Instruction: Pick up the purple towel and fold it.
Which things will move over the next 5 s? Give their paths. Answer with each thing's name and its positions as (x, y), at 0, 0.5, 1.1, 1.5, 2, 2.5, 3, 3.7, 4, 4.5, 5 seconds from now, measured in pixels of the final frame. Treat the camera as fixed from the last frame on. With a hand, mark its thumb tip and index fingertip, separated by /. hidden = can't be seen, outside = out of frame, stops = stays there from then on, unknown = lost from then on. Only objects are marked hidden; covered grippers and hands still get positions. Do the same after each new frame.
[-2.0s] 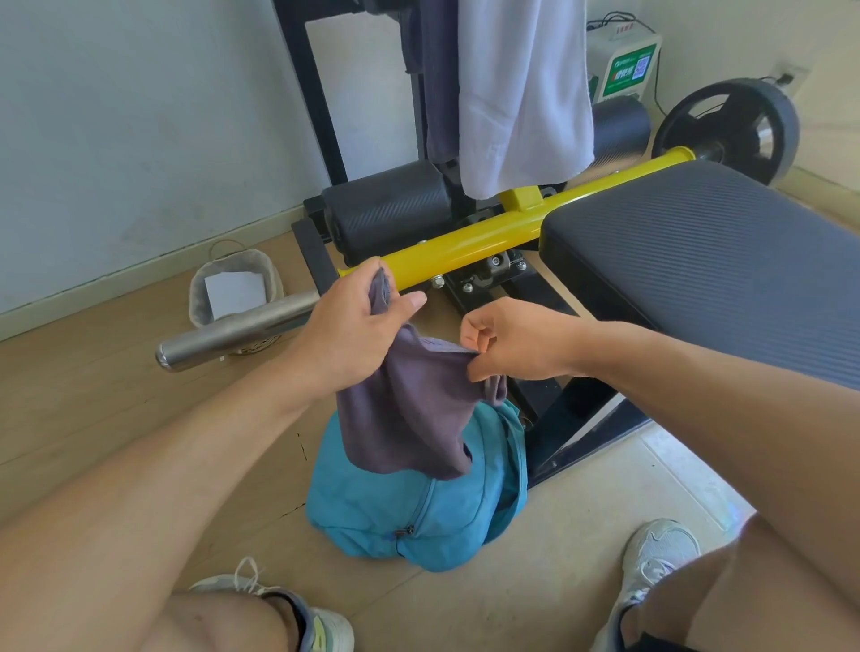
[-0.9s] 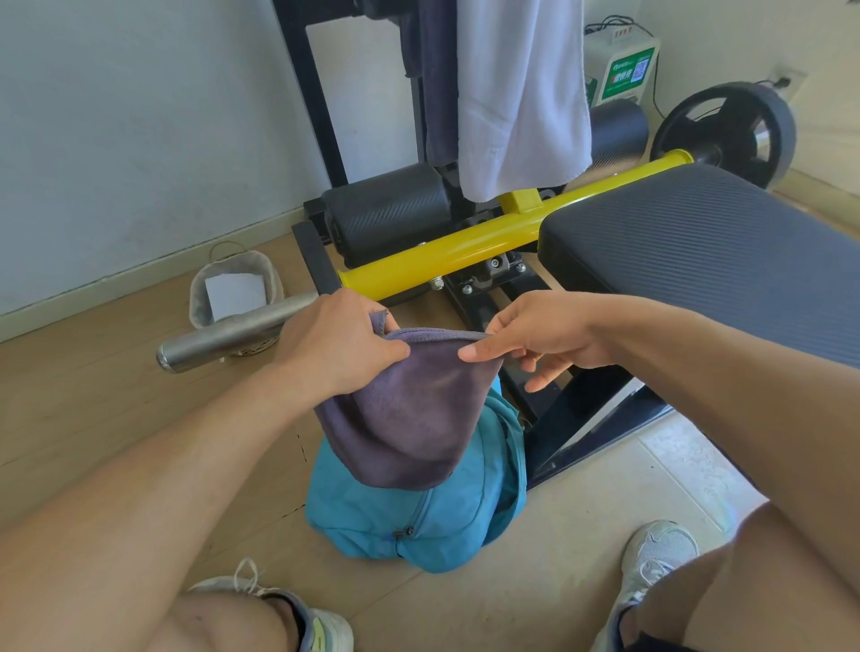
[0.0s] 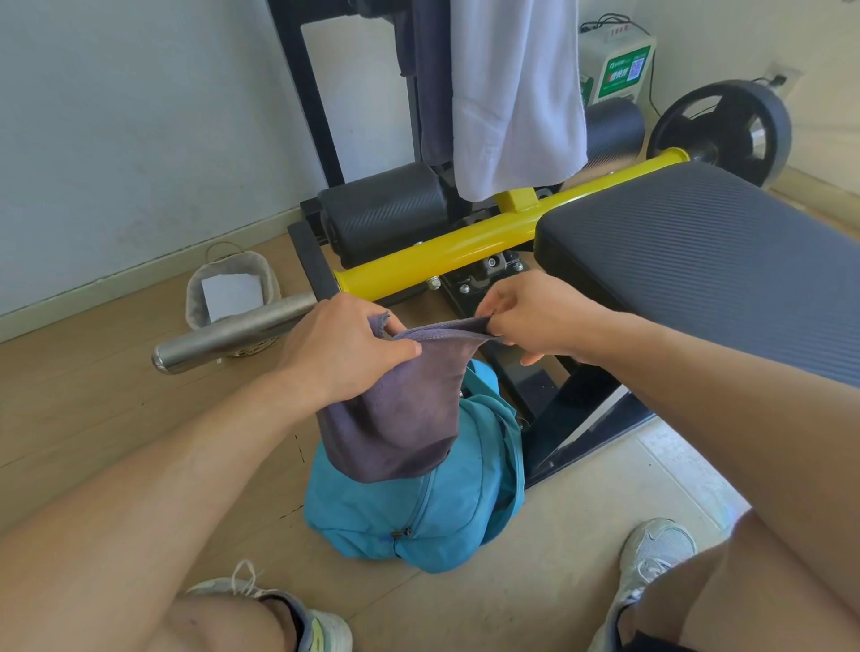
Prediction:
small purple towel: (396, 410) (400, 412) (402, 390) (390, 388) (376, 408) (420, 387) (422, 397) (442, 415) (434, 397) (408, 393) (383, 376)
left hand: (419, 342)/(405, 352) (452, 353)/(418, 354) (388, 302)/(378, 304) (353, 286)/(324, 336) (436, 328)/(395, 354) (419, 336)/(410, 322) (418, 345)/(412, 330) (449, 326)/(380, 344) (416, 322)/(373, 315) (387, 299)/(380, 299) (317, 263)/(307, 268)
right hand: (494, 322)/(475, 324) (461, 329)/(450, 321) (475, 334)/(496, 323) (491, 317)/(513, 314) (405, 381)/(413, 355) (433, 343)/(453, 325) (423, 361)/(430, 358) (428, 357)/(461, 335) (426, 333)/(437, 325) (413, 325)/(421, 344) (458, 386)/(476, 373)

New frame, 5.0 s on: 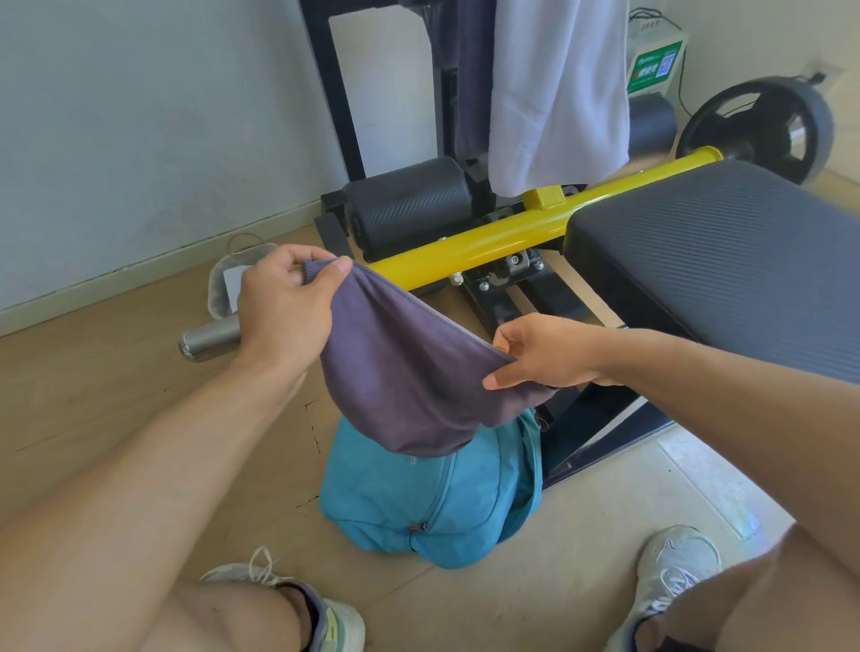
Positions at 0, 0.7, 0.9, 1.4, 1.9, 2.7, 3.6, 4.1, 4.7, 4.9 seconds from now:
small purple towel: (410, 370) (424, 383) (446, 396) (447, 381) (462, 404) (464, 396) (435, 389) (422, 362) (441, 379) (432, 380)
left hand: (349, 255)/(339, 259) (410, 287)/(397, 292) (443, 301)/(433, 304) (423, 303)/(444, 286) (432, 302)/(454, 284) (443, 308)/(448, 281) (418, 296)/(431, 272) (403, 296)/(421, 272) (412, 317)/(430, 296) (411, 318)/(429, 295)
right hand: (483, 382)/(502, 370) (452, 336)/(455, 328) (462, 315)/(460, 294) (452, 317)/(460, 299) (448, 312)/(471, 297) (453, 310)/(467, 303) (476, 359)/(503, 329) (480, 331)/(488, 318) (519, 308)/(512, 298) (509, 311)/(486, 317)

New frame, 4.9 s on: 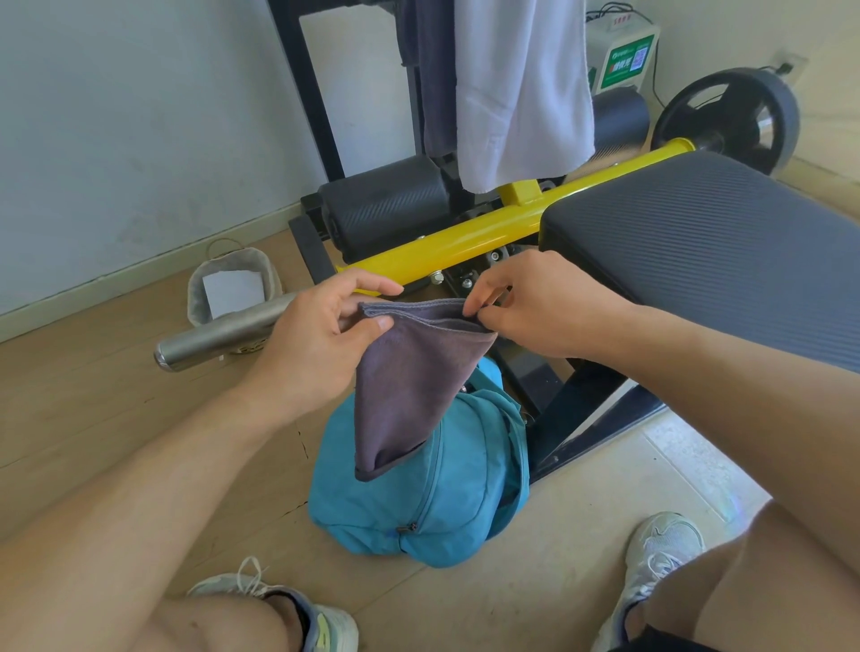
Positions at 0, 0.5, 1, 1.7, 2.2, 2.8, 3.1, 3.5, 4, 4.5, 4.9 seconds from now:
small purple towel: (408, 380) (405, 382) (413, 368) (469, 373) (435, 415) (386, 333) (408, 401) (405, 389) (400, 368) (405, 341) (378, 335)
left hand: (386, 319)/(402, 295) (375, 313)/(391, 292) (373, 302)/(388, 291) (434, 351)/(412, 320) (449, 328)/(433, 340) (316, 241)/(351, 260) (449, 374)/(409, 345) (404, 357)/(368, 366) (399, 330)/(375, 347) (393, 297)/(371, 320) (358, 287)/(339, 306)
right hand: (484, 309)/(461, 315) (465, 312)/(471, 321) (477, 297)/(459, 278) (426, 314)/(458, 302) (439, 303)/(433, 315) (449, 392)/(448, 373) (440, 351)/(435, 347) (467, 331)/(443, 326) (484, 293)/(475, 293) (456, 317)/(458, 326) (478, 306)/(452, 322)

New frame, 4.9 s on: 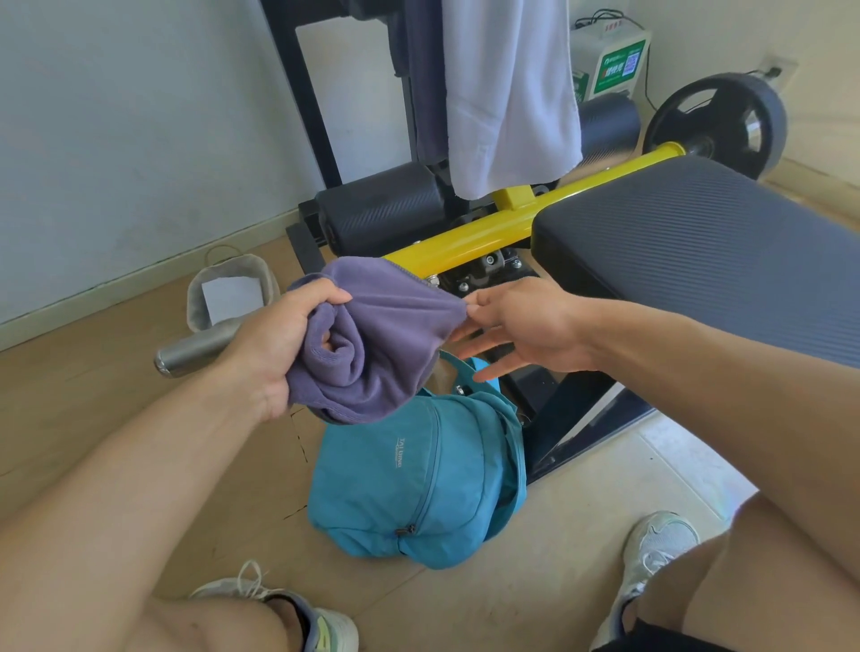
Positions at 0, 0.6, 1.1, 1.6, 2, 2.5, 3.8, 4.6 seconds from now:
small purple towel: (374, 339) (402, 386) (401, 356) (400, 345) (401, 362) (421, 391) (414, 376) (428, 376)
left hand: (354, 293)/(335, 311) (399, 338)/(363, 360) (309, 296)/(315, 325) (312, 302)/(321, 314) (348, 293)/(340, 251) (412, 331)/(391, 270) (404, 358)/(372, 292) (412, 368)/(413, 314)
right hand: (472, 309)/(446, 325) (433, 327)/(413, 359) (480, 306)/(483, 312) (491, 282)/(485, 289) (442, 330)/(434, 333) (412, 355)/(408, 352) (438, 345)/(432, 287) (454, 381)/(441, 339)

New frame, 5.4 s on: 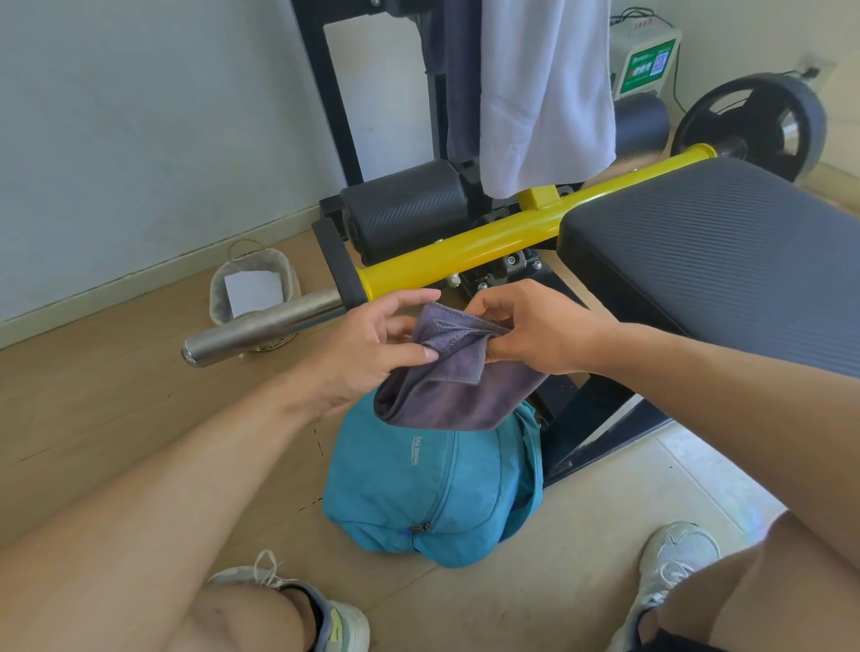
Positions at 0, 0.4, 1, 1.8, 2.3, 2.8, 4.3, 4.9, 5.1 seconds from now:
small purple towel: (457, 376) (459, 386) (461, 386) (457, 387) (452, 386) (458, 398) (455, 363) (463, 381) (466, 392)
left hand: (430, 361)/(440, 302) (433, 323)/(443, 308) (441, 338)/(440, 297) (433, 326)/(442, 291) (438, 334)/(428, 288) (444, 339)/(442, 312) (422, 312)/(428, 321) (436, 353)/(428, 302) (446, 367)/(439, 303)
right hand: (467, 354)/(464, 336) (449, 348)/(457, 343) (448, 334)/(455, 320) (455, 332)/(456, 329) (461, 378)/(459, 342) (480, 396)/(484, 365) (481, 311)/(484, 315) (464, 359)/(467, 357) (456, 352)/(453, 357)

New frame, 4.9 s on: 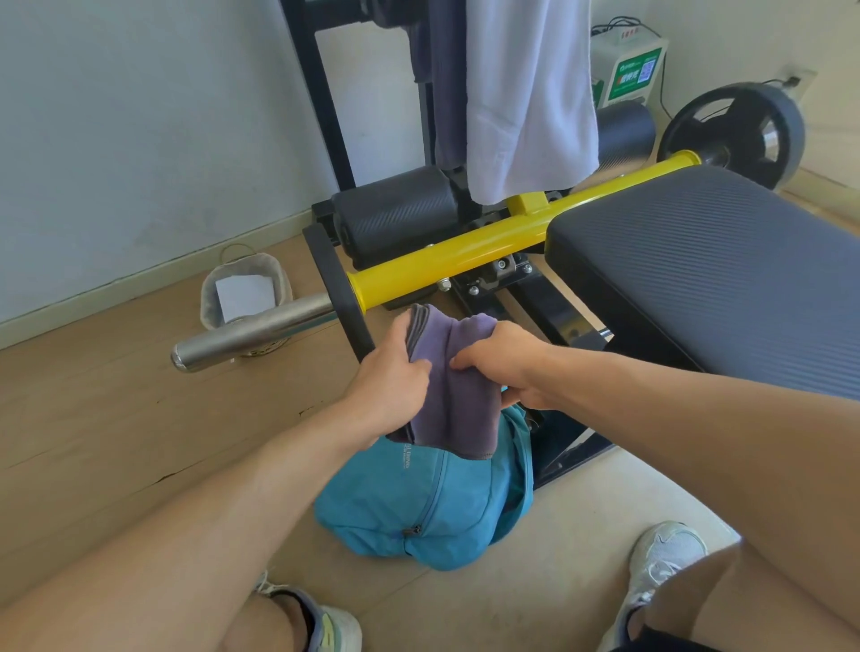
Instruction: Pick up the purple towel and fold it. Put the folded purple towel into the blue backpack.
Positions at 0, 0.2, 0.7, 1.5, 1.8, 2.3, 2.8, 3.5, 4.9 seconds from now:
small purple towel: (453, 384) (456, 396) (447, 391) (457, 388) (463, 363) (461, 382) (454, 395) (526, 424) (528, 430)
blue backpack: (425, 484) (425, 484) (425, 484) (425, 484) (425, 484) (425, 484) (425, 484) (425, 484) (489, 466)
left hand: (426, 357)/(418, 307) (436, 370)/(429, 308) (480, 423)/(434, 314) (437, 398)/(432, 306) (444, 378)/(439, 314) (429, 333)/(444, 346) (405, 324)/(427, 318) (484, 527)/(489, 480) (379, 441)/(385, 449)
right hand: (453, 363)/(457, 360) (445, 356)/(443, 361) (458, 357)/(429, 367) (483, 383)/(484, 357) (492, 367)/(496, 358) (458, 389)/(465, 383) (435, 371)/(419, 359) (510, 414)/(510, 411) (511, 408)/(514, 413)

